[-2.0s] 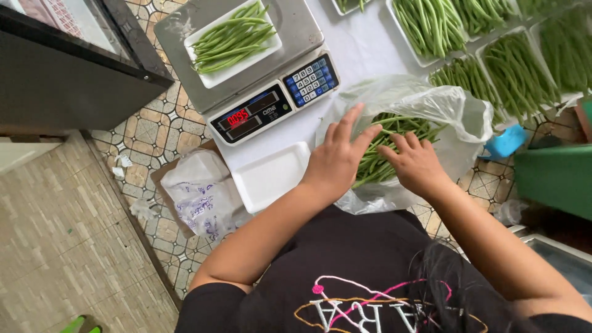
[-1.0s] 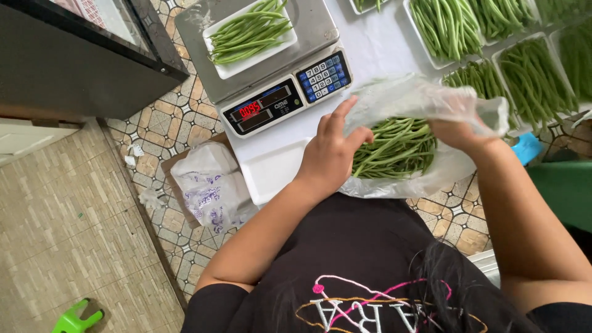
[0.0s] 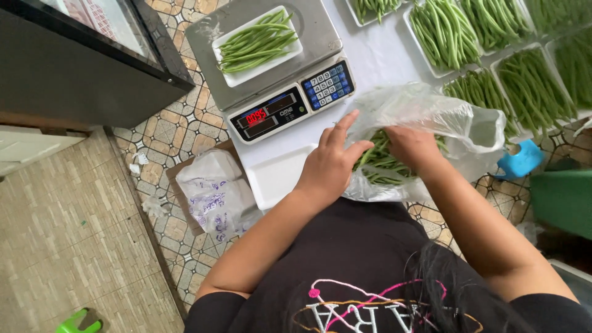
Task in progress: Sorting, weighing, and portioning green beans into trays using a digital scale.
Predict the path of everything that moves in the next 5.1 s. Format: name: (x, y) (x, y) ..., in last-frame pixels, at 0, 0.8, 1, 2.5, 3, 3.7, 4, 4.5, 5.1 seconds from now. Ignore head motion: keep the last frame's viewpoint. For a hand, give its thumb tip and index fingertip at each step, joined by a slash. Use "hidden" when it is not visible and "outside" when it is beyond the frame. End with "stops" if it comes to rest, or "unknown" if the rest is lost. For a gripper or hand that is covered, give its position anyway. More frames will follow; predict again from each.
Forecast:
small bunch of a few green beans: hidden hidden hidden (357, 160) (361, 160) (385, 143) (382, 137) (355, 139) (336, 140)
left hand: (345, 152)/(367, 143) (345, 143)/(375, 109) (347, 148)/(378, 118) (359, 150)/(367, 153) (365, 150)/(371, 146) (376, 137)/(375, 130) (364, 133)/(363, 125) (318, 112)/(324, 114) (307, 136)/(310, 131)
right hand: (386, 149)/(380, 131) (425, 114)/(426, 111) (380, 120)/(382, 116) (410, 142)/(407, 137) (406, 130)/(404, 123) (408, 157)/(390, 149) (410, 150)/(389, 139) (443, 148)/(433, 133) (367, 182)/(337, 167)

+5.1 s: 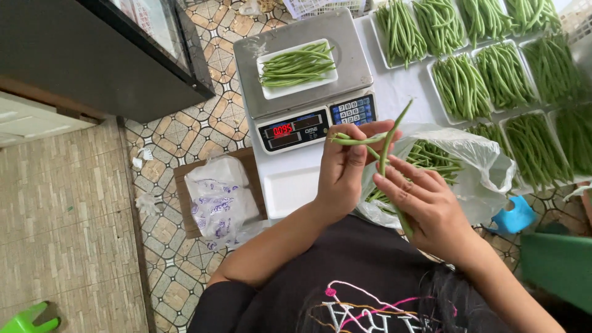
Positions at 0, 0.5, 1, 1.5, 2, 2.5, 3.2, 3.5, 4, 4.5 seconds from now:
small bunch of a few green beans: (381, 155) (393, 165) (399, 190) (385, 155) (366, 152) (318, 127) (284, 74) (285, 72) (295, 74) hidden
left hand: (360, 146)/(362, 143) (383, 179)/(394, 188) (399, 206)/(406, 220) (347, 136)/(356, 127) (375, 139)/(375, 123) (316, 119)/(320, 113) (275, 79)/(273, 75) (269, 75)/(265, 81) (262, 81)/(268, 79) (285, 82)/(277, 73)
right hand: (398, 199)/(375, 180) (418, 168)/(404, 153) (398, 151)/(389, 161) (403, 137)/(398, 140) (364, 122)/(366, 119) (324, 127)/(319, 106) (295, 76)/(294, 71) (298, 74)/(298, 69) (310, 55)/(303, 44) (491, 185)/(475, 179)

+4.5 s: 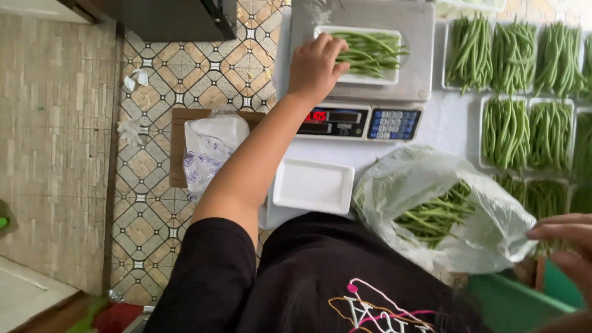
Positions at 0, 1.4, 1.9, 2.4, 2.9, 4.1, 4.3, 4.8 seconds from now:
clear plastic bag of green beans: (439, 209) (468, 214) (472, 225) (489, 226) (549, 257) stops
handful of long green beans: hidden hidden hidden (470, 181) (512, 205) outside outside outside
left hand: (347, 65)/(343, 51) (414, 236)/(440, 221) (481, 239)/(471, 221) (553, 168)/(509, 161) (519, 226)/(514, 209) (550, 204)/(549, 203) (535, 210)/(530, 203) (585, 259)/(587, 237)
right hand: (538, 260)/(519, 245) (434, 172)/(429, 158) (408, 180)/(410, 179) (480, 197)/(475, 184) (495, 215)/(486, 208) outside/(585, 205) outside outside

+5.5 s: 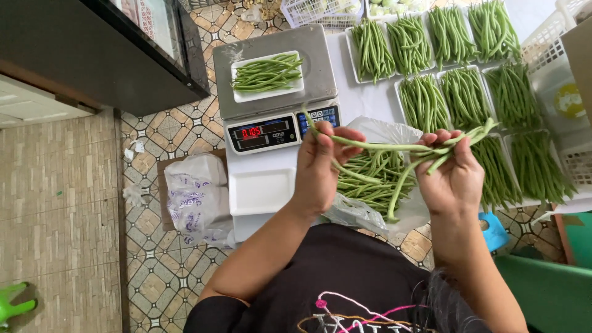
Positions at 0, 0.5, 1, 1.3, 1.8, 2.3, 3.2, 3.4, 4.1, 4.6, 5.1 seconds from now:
handful of long green beans: (421, 152) (402, 162) (390, 157) (381, 154) (373, 145) (347, 143) (366, 156) (332, 144) (381, 200) (317, 172) (329, 185)
left hand: (323, 135)/(333, 134) (372, 131)/(384, 129) (392, 146)/(393, 145) (387, 142)/(381, 145) (358, 120)/(364, 124) (328, 115)/(342, 117) (367, 139)/(370, 136) (319, 116)/(336, 124) (400, 205)/(413, 196) (314, 142)/(327, 147) (330, 159)/(334, 151)
right hand: (468, 137)/(456, 134) (410, 161)/(392, 163) (394, 163)/(378, 170) (389, 161)/(375, 164) (386, 166)/(377, 166) (382, 172)/(377, 164) (388, 178)/(365, 186) (405, 168)/(374, 173) (414, 169)/(373, 182) (417, 166)/(406, 134) (324, 152)/(324, 107)

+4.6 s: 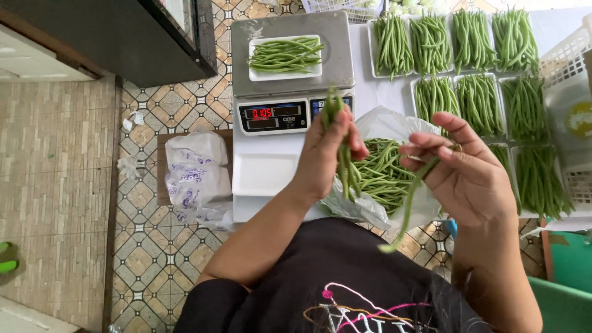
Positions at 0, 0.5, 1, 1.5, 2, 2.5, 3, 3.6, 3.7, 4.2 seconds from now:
handful of long green beans: (342, 148) (349, 165) (287, 138) (269, 95) (271, 54) (266, 52) (264, 52) (282, 56) (284, 57) (237, 36)
left hand: (343, 117)/(354, 126) (351, 140)/(355, 133) (278, 113)/(288, 113) (271, 83)/(280, 84) (256, 44)/(265, 52) (252, 61)/(237, 47) (262, 63)/(241, 48) (282, 65)/(269, 36) (287, 68)/(276, 41) (185, 69)/(173, 58)
right hand: (442, 154)/(436, 120) (347, 132)/(355, 84) (288, 131)/(282, 114) (273, 125)/(278, 98) (282, 68)/(282, 57) (289, 63)/(285, 52) (281, 65)/(276, 43) (319, 28)/(316, 27) (318, 32)/(317, 29) (360, 92)/(349, 79)

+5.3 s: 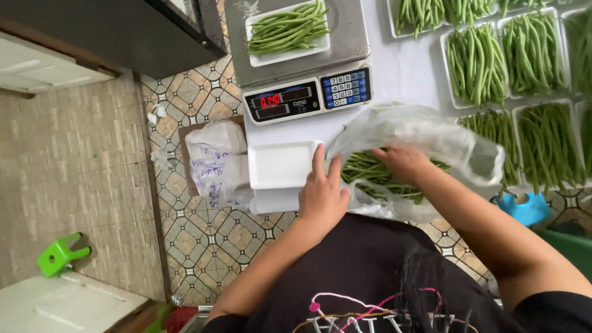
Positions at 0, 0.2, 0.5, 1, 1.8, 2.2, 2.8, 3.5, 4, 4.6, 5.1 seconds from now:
clear plastic bag of green beans: (412, 162) (410, 166) (417, 164) (421, 163) (413, 167) (405, 174) stops
bundle of straight green beans: hidden hidden hidden hidden (414, 155) (463, 147) (440, 131) (429, 162) (427, 168) (412, 181) (396, 163)
left hand: (339, 191)/(339, 156) (332, 196)/(340, 160) (340, 193)/(360, 170) (337, 191)/(346, 151) (352, 184)/(351, 143) (389, 175)/(391, 150) (445, 155)/(444, 145) (427, 183)/(442, 192) (427, 188)/(444, 192) (422, 188)/(431, 180) (406, 159)/(411, 150)
right hand: (402, 169)/(385, 161) (405, 156)/(389, 152) (396, 147)/(394, 141) (379, 167)/(373, 140) (406, 165)/(403, 151) (447, 152)/(443, 152) (453, 136)/(434, 121) (463, 111)/(454, 90) (483, 102)/(473, 91) (442, 125)/(438, 115) (428, 133)/(408, 113)

